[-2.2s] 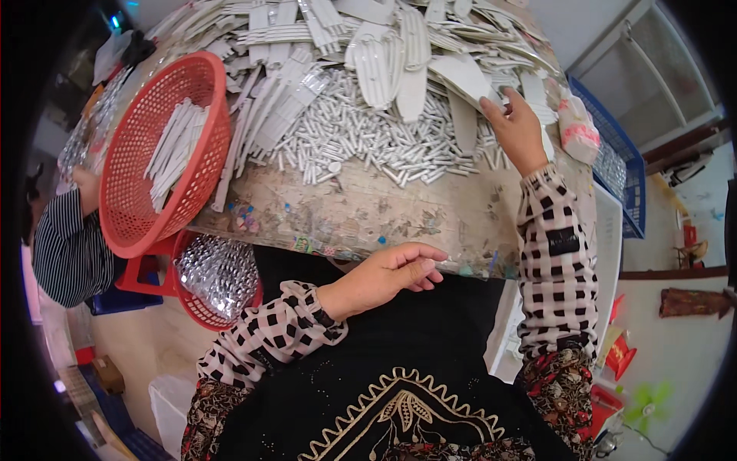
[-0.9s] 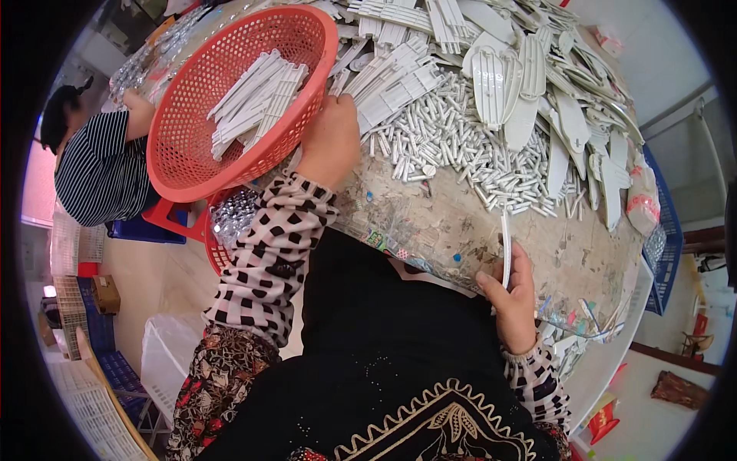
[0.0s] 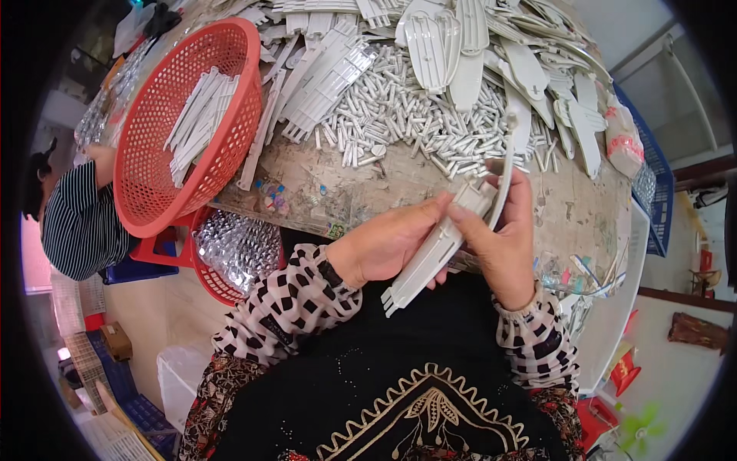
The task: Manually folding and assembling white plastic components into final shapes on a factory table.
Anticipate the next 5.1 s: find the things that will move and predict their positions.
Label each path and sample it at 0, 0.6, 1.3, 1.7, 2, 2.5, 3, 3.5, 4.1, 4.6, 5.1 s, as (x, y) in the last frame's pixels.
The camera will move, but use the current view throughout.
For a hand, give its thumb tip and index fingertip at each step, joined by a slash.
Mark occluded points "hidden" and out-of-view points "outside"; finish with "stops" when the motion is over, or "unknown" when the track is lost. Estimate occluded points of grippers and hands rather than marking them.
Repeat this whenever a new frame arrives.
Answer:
white oval plastic paddle: (504, 184) (523, 206) (469, 236) (476, 243) (470, 251) (452, 225) (442, 263) (415, 209) (421, 209) (420, 210) (415, 206)
white ribbed plastic bar: (433, 251) (425, 238) (439, 240) (442, 245) (439, 249) (433, 229) (438, 251) (413, 201) (419, 200) (419, 202) (412, 199)
left hand: (442, 205)/(469, 220) (443, 195)/(463, 189) (449, 225)/(457, 180) (448, 233)/(470, 195) (450, 240)/(467, 205) (456, 222)/(457, 216) (436, 283)/(428, 259) (395, 235)/(390, 214) (394, 222)/(394, 210) (389, 227)/(389, 213) (393, 229)/(392, 209)
right hand: (458, 212)/(493, 163) (487, 244)/(528, 186) (441, 278)/(471, 213) (454, 292)/(477, 227) (450, 297)/(476, 225) (450, 263)/(481, 205) (467, 256)/(468, 250) (448, 174)/(452, 164) (456, 211)/(453, 202) (425, 185)/(435, 185) (420, 143)/(424, 150)

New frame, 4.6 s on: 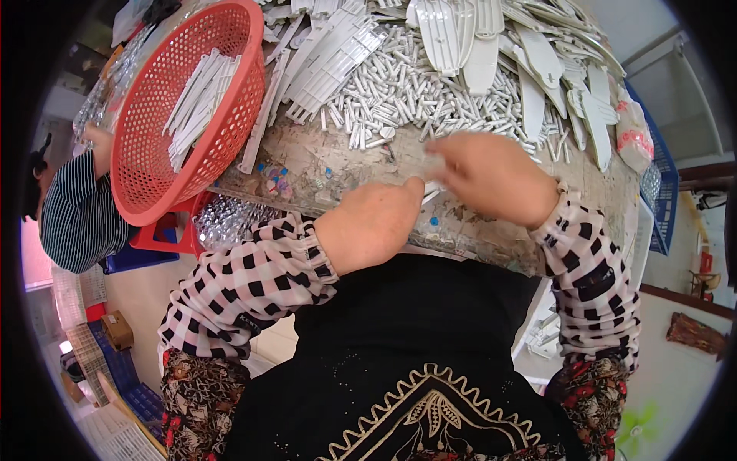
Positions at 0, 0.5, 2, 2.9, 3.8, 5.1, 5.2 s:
white oval plastic paddle: (430, 196) (424, 192) hidden (547, 307) (606, 296) hidden hidden
white ribbed plastic bar: (428, 188) (422, 184) hidden (531, 311) hidden hidden hidden
left hand: (397, 213)/(397, 198) (401, 216)/(400, 194) (405, 170)/(424, 165) (301, 70)/(301, 44) (289, 65)/(290, 53) (349, 170)/(398, 184) (345, 165)/(395, 179)
right hand: (437, 170)/(447, 170) (432, 126)/(435, 133) (678, 339)/(686, 335) (564, 338)/(528, 318) (590, 341)/(591, 327) (392, 149)/(388, 133) (418, 120)/(424, 101)

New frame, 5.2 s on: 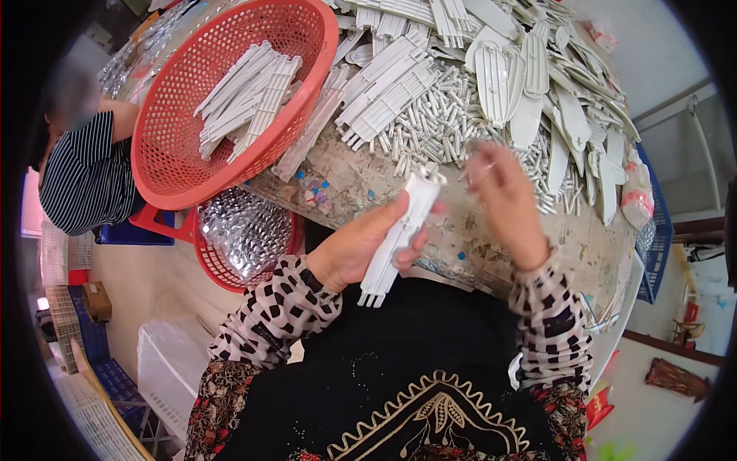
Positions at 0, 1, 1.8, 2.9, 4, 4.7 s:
white oval plastic paddle: hidden (491, 234) (504, 251) (481, 289) (401, 215) (399, 218)
white ribbed plastic bar: (400, 236) (475, 188) (482, 257) (479, 278) (400, 206) (398, 209)
left hand: (403, 193)/(441, 213) (476, 236)/(486, 197) (487, 233)/(500, 205) (476, 305)/(475, 287) (385, 233)/(376, 218) (380, 232)/(377, 221)
right hand: (474, 165)/(479, 149) (526, 234)/(521, 184) (483, 288)/(511, 236) (496, 295)/(503, 278) (439, 206)/(439, 198) (422, 208)/(428, 202)

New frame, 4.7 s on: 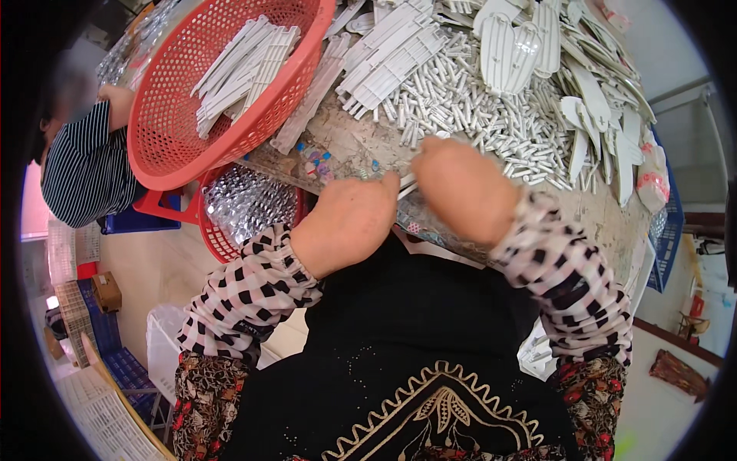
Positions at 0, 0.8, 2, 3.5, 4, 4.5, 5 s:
white oval plastic paddle: hidden hidden hidden (546, 99) (543, 249) (562, 238) (557, 242)
white ribbed plastic bar: hidden hidden hidden (409, 89) (467, 211) (474, 227) (473, 250)
left hand: (387, 205)/(383, 193) (395, 201)/(389, 185) (557, 299)/(548, 309) (417, 88)/(408, 72) (474, 167)/(505, 201) (489, 180)/(521, 210) (511, 231)/(518, 209)
right hand: (432, 180)/(438, 173) (397, 113)/(410, 121) (635, 348)/(636, 346) (573, 129)/(577, 97) (551, 200)/(557, 183) (548, 257)/(572, 228) (537, 279)/(559, 229)

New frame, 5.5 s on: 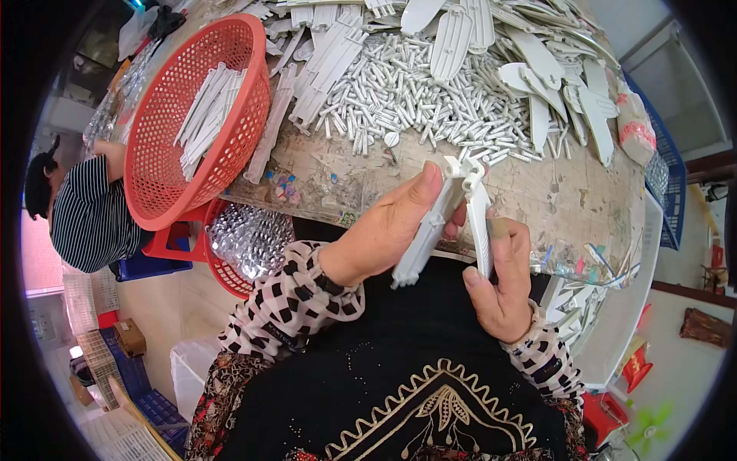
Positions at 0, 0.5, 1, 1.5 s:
white oval plastic paddle: (479, 225) (473, 238) (466, 235) (461, 256)
white ribbed plastic bar: (427, 228) (441, 242) (437, 238) (454, 245)
left hand: (443, 179)/(473, 178) (451, 221)/(473, 188) (459, 209)/(471, 193) (464, 275)/(463, 248)
right hand: (465, 274)/(484, 212) (452, 279)/(472, 217) (447, 268)/(464, 220) (484, 253)/(484, 233)

